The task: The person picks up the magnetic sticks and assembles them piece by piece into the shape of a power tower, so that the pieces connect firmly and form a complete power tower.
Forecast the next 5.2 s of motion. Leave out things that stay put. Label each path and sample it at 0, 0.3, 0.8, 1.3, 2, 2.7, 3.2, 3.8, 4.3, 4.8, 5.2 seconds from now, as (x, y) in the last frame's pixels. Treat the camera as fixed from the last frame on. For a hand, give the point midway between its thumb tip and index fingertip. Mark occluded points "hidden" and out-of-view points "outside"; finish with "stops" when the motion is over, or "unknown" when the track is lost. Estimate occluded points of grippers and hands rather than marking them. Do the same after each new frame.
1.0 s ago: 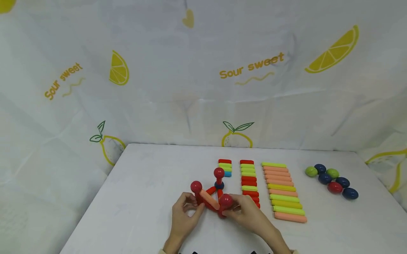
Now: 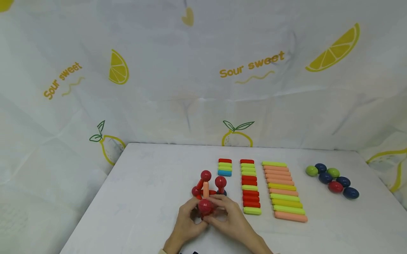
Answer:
magnetic ball-and-stick tower frame: (209, 193) (207, 194) (206, 193) (205, 196) (204, 198) (200, 195) stops
long peach magnetic stick: (206, 190) (203, 191) (202, 191) (200, 194) (195, 198) (191, 189) stops
long peach magnetic stick: (291, 217) (291, 217) (291, 217) (291, 217) (291, 217) (291, 217) (291, 217) (291, 217) (288, 216) (287, 220) (260, 214)
left hand: (215, 212) (212, 214) (197, 193) (198, 191) (197, 193) (189, 201) (197, 200) (194, 200) stops
right hand: (208, 209) (206, 203) (204, 210) (202, 212) (204, 218) (194, 209) (194, 204) (197, 220) (282, 218) (286, 225) (258, 218)

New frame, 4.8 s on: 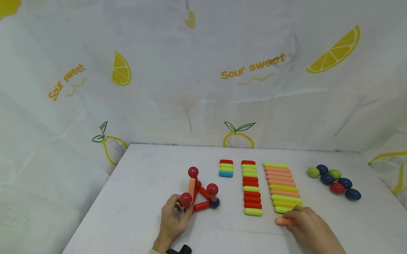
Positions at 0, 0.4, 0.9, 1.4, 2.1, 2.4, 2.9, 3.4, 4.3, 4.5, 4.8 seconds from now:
long peach magnetic stick: (192, 188) (192, 188) (192, 188) (192, 188) (192, 188) (192, 187) (193, 188) (193, 188) (202, 189) stops
long peach magnetic stick: (289, 222) (261, 215) (207, 207) (203, 204) (197, 201) (196, 200) (202, 200) (202, 200) (191, 191) (193, 188) (194, 187)
right hand: (288, 226) (259, 219) (206, 211) (205, 208) (200, 202) (201, 202) (221, 197) (216, 200) (205, 234) (204, 235) (239, 225)

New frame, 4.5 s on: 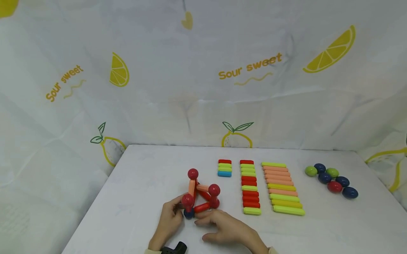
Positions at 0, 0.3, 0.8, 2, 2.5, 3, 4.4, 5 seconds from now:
long lime magnetic stick: (289, 210) (289, 210) (281, 211) (200, 209) (198, 207) (194, 201) (201, 200) (201, 200)
left hand: (190, 203) (197, 204) stops
right hand: (202, 235) (238, 224) (285, 214) (202, 213) (202, 209) (197, 203) (213, 194) (217, 202)

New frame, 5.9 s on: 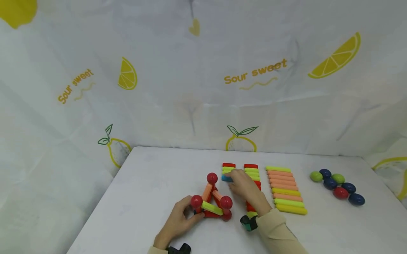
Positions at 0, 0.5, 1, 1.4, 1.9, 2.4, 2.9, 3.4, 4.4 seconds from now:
long peach magnetic stick: (217, 196) (219, 197) hidden hidden hidden hidden hidden (210, 207) (210, 206)
long peach magnetic stick: (207, 193) (209, 194) (208, 196) (209, 192) (209, 193) (212, 187) (213, 193) stops
long lime magnetic stick: (212, 208) (214, 211) (214, 210) (211, 209) (210, 210) (204, 204) (203, 195) stops
short blue magnetic stick: (227, 178) (227, 185) (216, 192) (214, 201) (212, 204) (203, 193) (199, 190) stops
left hand: (208, 211) (210, 213) (210, 213) (210, 212) (209, 212) (201, 201) (212, 206) (212, 209) (211, 210)
right hand: (231, 183) (229, 187) (217, 194) (212, 206) (213, 209) (216, 208) (205, 208) (231, 176) (229, 181)

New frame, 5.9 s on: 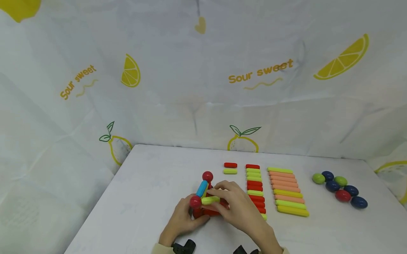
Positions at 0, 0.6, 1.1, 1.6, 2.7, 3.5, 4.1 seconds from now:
long lime magnetic stick: (205, 193) (213, 187) (212, 194) (212, 194) (212, 194) hidden hidden
short blue magnetic stick: (202, 188) (212, 180) (214, 187) stops
short lime magnetic stick: (211, 200) (203, 190) (199, 189) stops
short lime magnetic stick: (230, 171) (230, 171) (230, 171) (229, 171) (227, 179) (208, 198) (203, 202)
left hand: (213, 208) (203, 200) (210, 206) stops
right hand: (213, 202) (212, 210) (200, 219) (228, 173) (227, 180) (208, 203) (206, 206)

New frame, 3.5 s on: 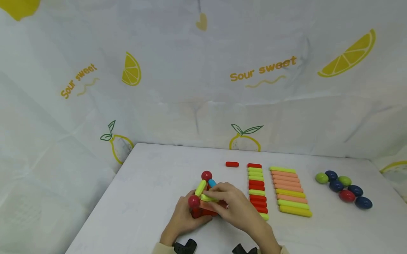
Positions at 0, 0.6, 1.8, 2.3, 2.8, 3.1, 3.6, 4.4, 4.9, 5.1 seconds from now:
magnetic ball-and-stick tower frame: (207, 199) (207, 199) (211, 203) (213, 205) (213, 204) (213, 204) (212, 204) (212, 201) (214, 203) (214, 205)
short blue magnetic stick: (213, 185) (213, 184) (218, 192) (221, 195) (221, 194) (221, 194) (221, 194) (219, 190) stops
short lime magnetic stick: (200, 188) (200, 188) (204, 191) (206, 193) (206, 193) (205, 193) (205, 192) (204, 190) (204, 196) (204, 198)
short lime magnetic stick: (209, 198) (204, 201) (210, 205) (212, 208) (212, 207) (212, 207) (212, 206) (212, 203) (217, 206) (218, 207)
short red magnetic stick: (232, 164) (232, 164) (232, 164) (228, 165) (228, 169) (224, 171) (213, 172) (209, 170) (204, 174) (203, 176)
left hand: (214, 204) (213, 205) (215, 211) (217, 214) (217, 214) (217, 214) (217, 214) (218, 210) (212, 212) (210, 212)
right hand: (209, 202) (207, 205) (224, 186) (231, 167) (233, 171) (227, 172) (216, 175) (235, 180) (263, 224) (261, 223)

